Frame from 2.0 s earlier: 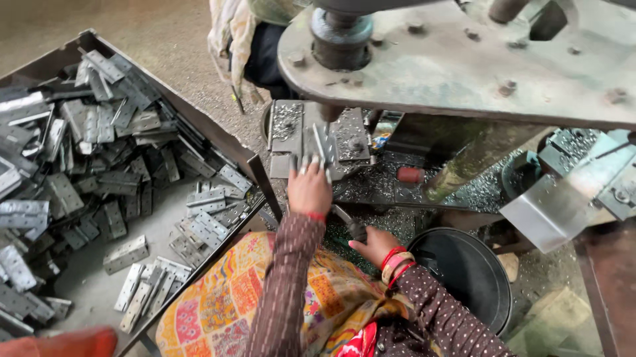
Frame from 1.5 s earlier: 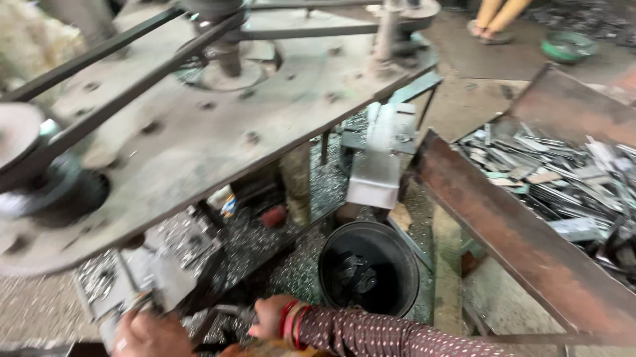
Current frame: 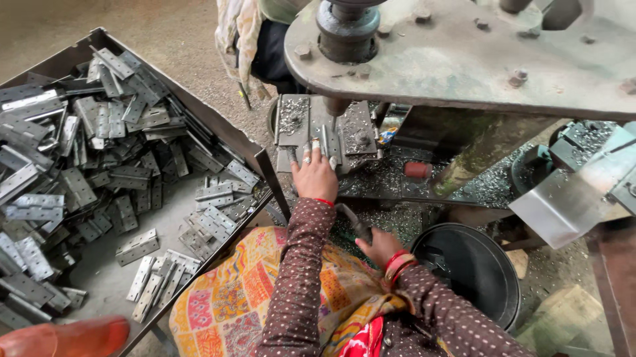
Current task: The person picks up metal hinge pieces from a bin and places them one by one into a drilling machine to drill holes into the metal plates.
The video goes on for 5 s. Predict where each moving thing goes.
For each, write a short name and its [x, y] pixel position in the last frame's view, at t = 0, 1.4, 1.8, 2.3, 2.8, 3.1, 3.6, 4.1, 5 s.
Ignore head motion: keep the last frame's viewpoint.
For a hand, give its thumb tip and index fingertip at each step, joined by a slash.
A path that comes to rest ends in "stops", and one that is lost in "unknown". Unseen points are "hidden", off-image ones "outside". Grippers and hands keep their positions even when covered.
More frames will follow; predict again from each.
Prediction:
steel butt hinge: [324, 143] [326, 132] [335, 135] [333, 133] [334, 121] [333, 116] [332, 110] stops
drill press lever with dark grip: [363, 232] [367, 230] [371, 222] [370, 233] [373, 233] [376, 223] stops
left hand: [326, 165]/[323, 160] [326, 151]/[323, 150] [335, 162]/[332, 161] [332, 160]/[330, 159] [334, 154]/[332, 154] [333, 148]/[333, 148] [318, 169]/[318, 158] [159, 289]/[154, 286] [155, 296]/[153, 295]
right hand: [357, 242]/[372, 239] [363, 238]/[377, 233] [367, 234]/[381, 228] [365, 240]/[378, 235] [369, 243]/[381, 240] [372, 237]/[385, 232] [365, 231]/[384, 228] [372, 233]/[386, 233] [369, 230]/[382, 229]

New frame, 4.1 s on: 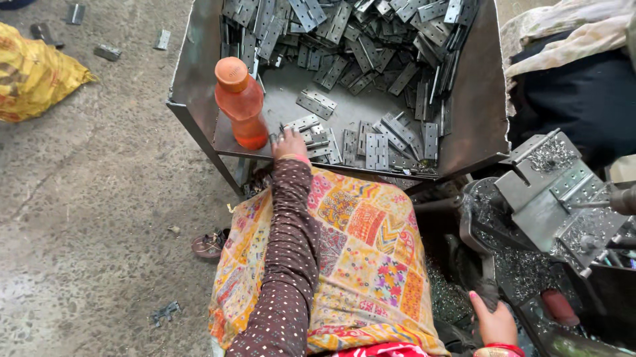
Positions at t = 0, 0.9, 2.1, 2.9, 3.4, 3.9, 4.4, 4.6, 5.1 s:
steel butt hinge: [575, 188] [575, 188] [575, 188] [575, 188] [575, 188] [575, 188] [613, 182] [629, 183] hidden
steel butt hinge: [309, 139] [301, 136] [620, 232] [617, 229] [605, 226] [621, 228] [629, 223] outside outside
drill press lever with dark grip: [487, 292] [489, 288] [482, 293] [475, 294] [478, 291] [456, 292] [457, 296] [465, 296] [458, 295]
left hand: [297, 136]/[295, 130] [290, 137]/[289, 135] [552, 228]/[552, 215] [554, 225]/[549, 217] [546, 220]/[544, 210] [547, 226]/[544, 219] [553, 222]/[548, 217] [556, 221]/[555, 215] [554, 220]/[550, 217]
right hand: [472, 294]/[477, 306] [476, 290]/[480, 300] [469, 293]/[477, 297] [463, 295]/[472, 305] [466, 293]/[474, 298] [447, 292]/[456, 300] [447, 296]/[457, 305] [455, 297]/[467, 306] [448, 295]/[458, 305]

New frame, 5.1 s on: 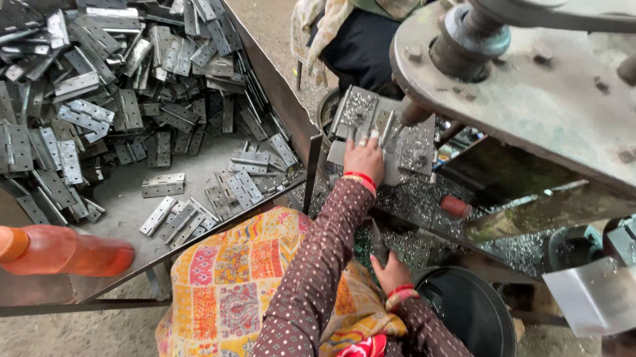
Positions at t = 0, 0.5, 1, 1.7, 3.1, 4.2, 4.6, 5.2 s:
steel butt hinge: [384, 127] [383, 121] [379, 178] [364, 155] [380, 133] [391, 117] [389, 111] [389, 111]
steel butt hinge: [180, 223] [180, 223] [180, 223] [180, 223] [180, 223] [180, 223] [180, 223] [196, 216]
drill press lever with dark grip: [380, 251] [379, 252] [389, 242] [390, 243] [380, 247] [386, 245] [387, 227] [391, 232]
left hand: [377, 157]/[376, 155] [382, 145]/[380, 143] [376, 192]/[374, 182] [372, 173]/[363, 157] [377, 159]/[374, 154] [384, 155]/[383, 154] [204, 208]/[202, 207] [218, 216]/[195, 205]
right hand: [371, 257]/[386, 258] [371, 257]/[385, 257] [378, 250]/[391, 246] [379, 250]/[389, 245] [371, 253]/[385, 251] [376, 251]/[392, 255] [378, 239]/[394, 235] [307, 227]/[326, 222]

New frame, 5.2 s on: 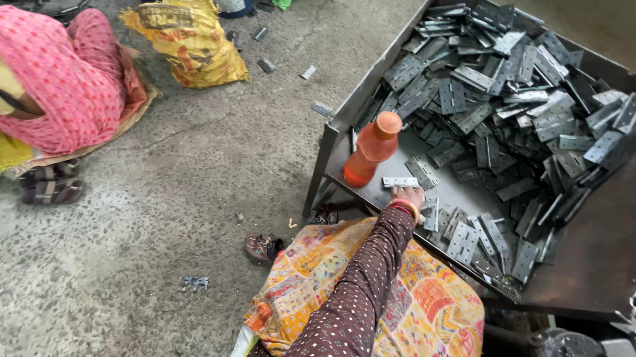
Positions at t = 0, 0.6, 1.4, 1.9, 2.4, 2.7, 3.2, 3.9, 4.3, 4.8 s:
steel butt hinge: [407, 199] [493, 252] outside outside outside outside outside outside outside outside
left hand: [419, 217]/[416, 193] [498, 270]/[509, 246] outside outside outside outside outside outside outside outside
right hand: [462, 313]/[472, 330] outside outside outside outside outside outside outside outside outside

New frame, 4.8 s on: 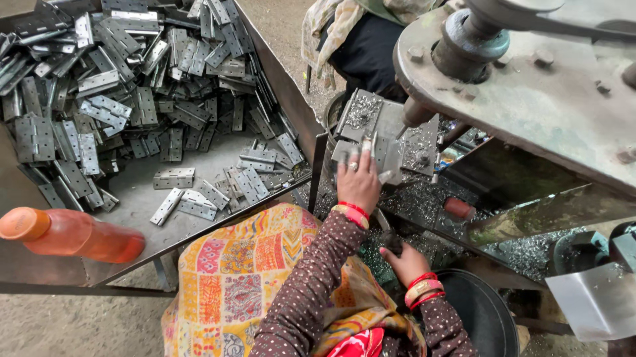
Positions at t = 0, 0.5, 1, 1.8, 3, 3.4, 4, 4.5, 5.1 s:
steel butt hinge: [369, 151] [384, 148] [389, 144] [390, 132] [394, 115] stops
steel butt hinge: [213, 193] [213, 193] [213, 193] [213, 193] [202, 205] [206, 198] [212, 200] [328, 156] [372, 147]
drill press lever with dark grip: [393, 243] [385, 249] [393, 244] [382, 252] [392, 236] [400, 239] [394, 237] [394, 242] [396, 242]
left hand: [382, 173]/[371, 156] [379, 165]/[378, 159] [383, 158]/[382, 158] [384, 155]/[384, 153] [216, 189]/[203, 184] [227, 196]/[211, 182] [223, 200]/[223, 189] [334, 166]/[347, 151] [365, 162]/[369, 144]
right hand: [381, 251]/[393, 248] [378, 255]/[390, 256] [385, 255]/[400, 259] [374, 257]/[387, 261] [386, 243]/[402, 237] [386, 239]/[397, 241] [387, 244]/[401, 247] stops

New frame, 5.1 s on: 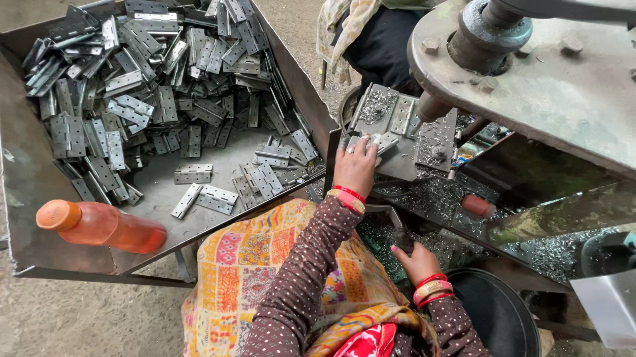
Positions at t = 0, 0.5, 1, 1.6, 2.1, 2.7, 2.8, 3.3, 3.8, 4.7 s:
steel butt hinge: [376, 145] [382, 149] [387, 174] [415, 233] [411, 221] [382, 206] [377, 180] [385, 202] [366, 199] [393, 146]
drill press lever with dark grip: [404, 242] [403, 240] [402, 238] [403, 256] [403, 256] [403, 256] [403, 256] [406, 239] [408, 226] [402, 238]
left hand: [371, 161]/[375, 142] [371, 167]/[387, 145] [387, 185]/[391, 170] [411, 232]/[407, 217] [395, 215]/[386, 203] [399, 223]/[405, 208] [397, 200]/[400, 184] [399, 228]/[405, 204] [388, 211]/[390, 189] [394, 165]/[392, 158]
right hand: [394, 248]/[407, 251] [394, 249]/[409, 250] [402, 244]/[415, 229] [444, 222]/[428, 221] [439, 221]/[430, 219] [445, 224]/[422, 216] [433, 226]/[421, 218] [415, 234]/[426, 224] [417, 225]/[439, 222] [398, 246]/[418, 247]

